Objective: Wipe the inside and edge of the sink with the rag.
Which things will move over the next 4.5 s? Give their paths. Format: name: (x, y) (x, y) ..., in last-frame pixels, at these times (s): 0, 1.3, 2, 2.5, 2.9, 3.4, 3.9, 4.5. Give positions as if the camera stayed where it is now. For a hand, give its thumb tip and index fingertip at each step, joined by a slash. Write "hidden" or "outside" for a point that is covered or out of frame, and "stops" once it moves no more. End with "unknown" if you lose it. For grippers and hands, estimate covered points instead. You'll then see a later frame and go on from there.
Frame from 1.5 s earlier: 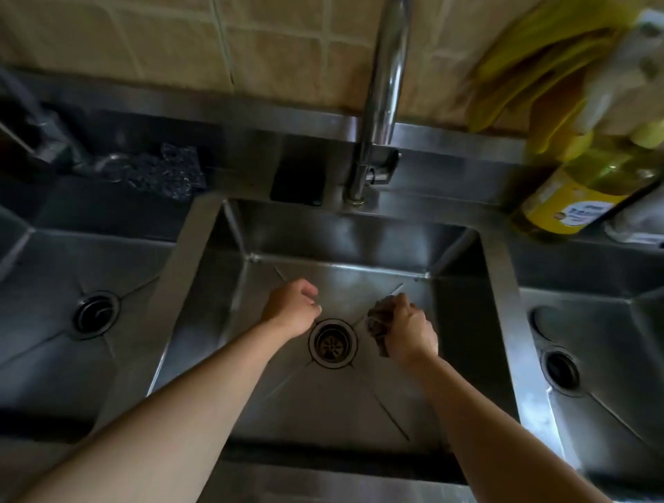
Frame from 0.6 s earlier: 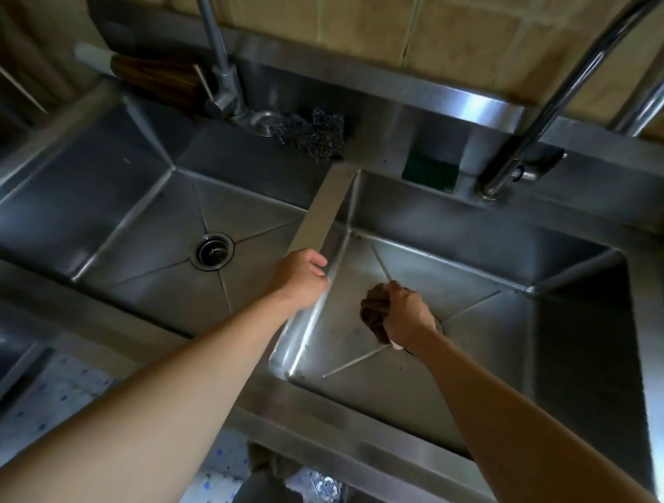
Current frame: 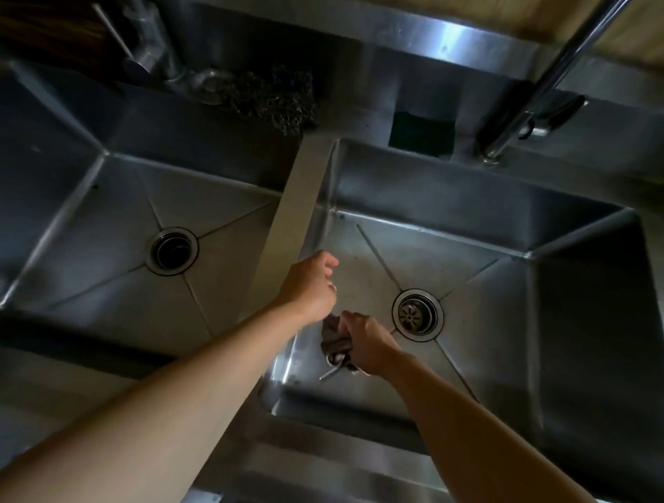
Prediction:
brown-grey rag: (336, 341) (369, 291) (436, 334) (449, 323) (408, 285) (314, 268) (237, 279) (160, 267)
left hand: (327, 281)/(334, 262) (330, 305)/(330, 291) (378, 331)/(378, 314) (390, 322)/(389, 302) (351, 301)/(344, 273) (210, 280)/(206, 249) (68, 267)/(81, 236) outside
right hand: (344, 342)/(342, 334) (375, 306)/(356, 293) (436, 332)/(427, 319) (456, 336)/(441, 308) (410, 302)/(398, 271) (325, 286)/(304, 260) (249, 296)/(236, 275) (170, 272)/(161, 260)

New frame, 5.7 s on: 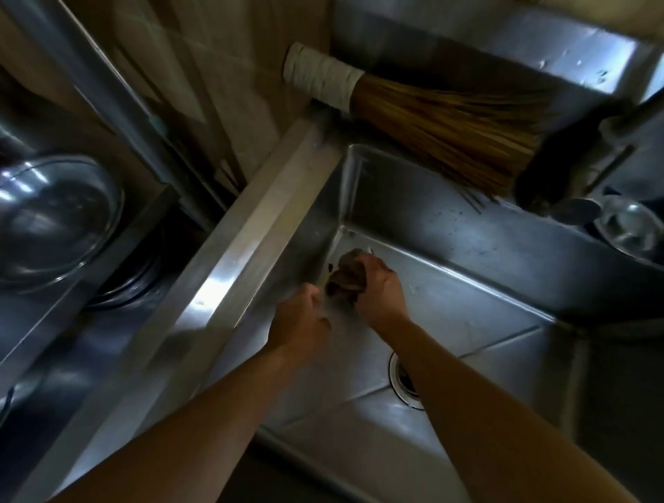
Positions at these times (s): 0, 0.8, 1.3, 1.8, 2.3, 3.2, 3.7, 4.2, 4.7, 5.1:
brown-grey rag: (348, 277) (387, 344) (447, 337) (459, 377) (518, 337) (454, 312) (416, 353) (458, 318) (365, 261) (337, 280)
left hand: (327, 318)/(321, 299) (334, 340)/(331, 321) (355, 360)/(359, 341) (391, 357)/(391, 337) (433, 338)/(435, 320) (410, 326)/(410, 308) (383, 331)/(381, 313) (371, 320)/(368, 301) (328, 294)/(323, 271) (315, 296)/(309, 276)
right hand: (353, 282)/(346, 262) (390, 350)/(382, 334) (466, 347)/(459, 325) (474, 390)/(463, 371) (518, 355)/(538, 320) (446, 323)/(458, 295) (429, 364)/(406, 356) (450, 330)/(467, 300) (362, 277)/(363, 236) (344, 293)/(322, 268)

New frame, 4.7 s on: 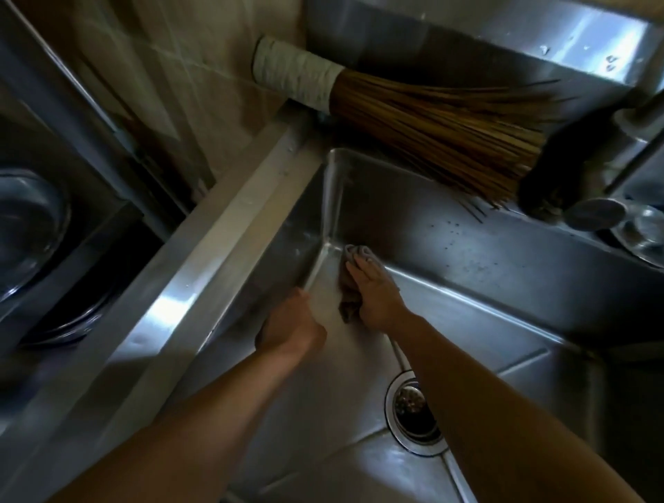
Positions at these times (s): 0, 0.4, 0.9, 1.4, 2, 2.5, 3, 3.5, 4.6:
brown-grey rag: (353, 282) (322, 304) (328, 470) (300, 387) (307, 479) (393, 474) (411, 460) outside (537, 448)
left hand: (310, 321)/(305, 295) (295, 324)/(288, 301) (274, 403)/(272, 372) (239, 450)/(237, 412) (257, 459)/(262, 424) (319, 469)/(323, 433) (351, 481)/(353, 441) outside/(426, 472) (425, 438)/(420, 401)
right hand: (350, 299)/(349, 253) (330, 319)/(304, 291) (328, 486)/(316, 468) (308, 410)/(286, 361) (306, 490)/(286, 461) (394, 477)/(379, 453) (410, 464)/(401, 437) outside (563, 447)/(567, 425)

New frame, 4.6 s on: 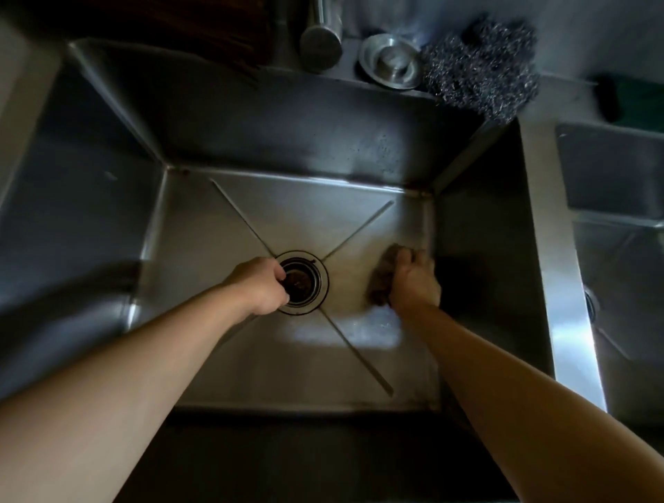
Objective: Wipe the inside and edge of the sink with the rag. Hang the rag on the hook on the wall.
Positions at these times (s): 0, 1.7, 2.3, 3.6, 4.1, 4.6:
brown-grey rag: (387, 276) (394, 210) (315, 293) (427, 270) (492, 227) (458, 212)
left hand: (286, 296)/(284, 272) (299, 235)/(298, 214) (264, 282)/(258, 257) (279, 250)/(278, 206) (348, 215)/(338, 166) (446, 300)/(366, 201)
right hand: (401, 267)/(406, 252) (406, 202)/(403, 190) (325, 281)/(317, 282) (458, 267)/(441, 240) (515, 211)/(521, 202) (472, 222)/(482, 198)

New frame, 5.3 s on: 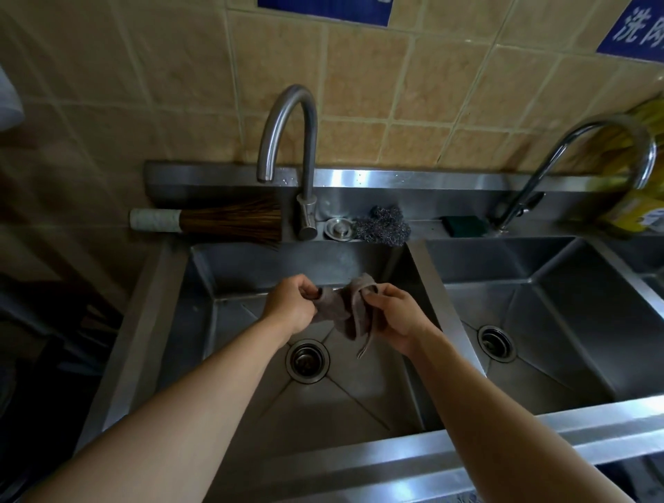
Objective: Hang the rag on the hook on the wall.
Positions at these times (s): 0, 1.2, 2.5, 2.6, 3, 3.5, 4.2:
brown-grey rag: (345, 307) (336, 308) (340, 282) (341, 281) (337, 264) stops
left hand: (312, 309)/(317, 297) (286, 265)/(285, 264) (289, 235)/(278, 236) (293, 234)/(289, 239) (322, 246)/(329, 245) (313, 262)/(336, 247) (309, 267)/(330, 250)
right hand: (362, 295)/(361, 294) (405, 309)/(383, 301) (377, 274)/(380, 270) (375, 265)/(374, 261) (358, 250)/(343, 240) (346, 239)/(335, 243) (347, 247)/(357, 240)

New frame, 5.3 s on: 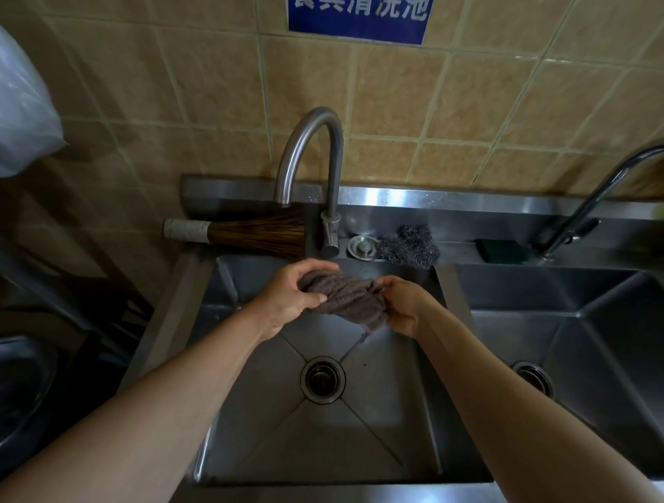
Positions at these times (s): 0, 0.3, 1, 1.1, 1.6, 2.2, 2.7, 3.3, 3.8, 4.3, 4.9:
brown-grey rag: (347, 297) (347, 299) (344, 298) (345, 301) (342, 314) (337, 302) (340, 298) (346, 297) (341, 313) (337, 323) (339, 302)
left hand: (326, 300)/(340, 269) (330, 312)/(332, 282) (327, 310)/(335, 288) (327, 309)/(334, 289) (313, 318)/(326, 310) (323, 319)/(321, 303) (322, 300)/(332, 300) (336, 304)/(335, 290) (310, 326)/(331, 312) (316, 327)/(330, 316) (327, 303)/(327, 300)
right hand: (378, 297)/(369, 289) (366, 286)/(353, 279) (363, 293)/(359, 300) (363, 296)/(360, 301) (354, 314)/(355, 312) (355, 313)/(351, 287) (353, 288)/(351, 272) (351, 277)/(350, 287) (342, 297)/(341, 308) (344, 315)/(341, 322) (355, 312)/(354, 276)

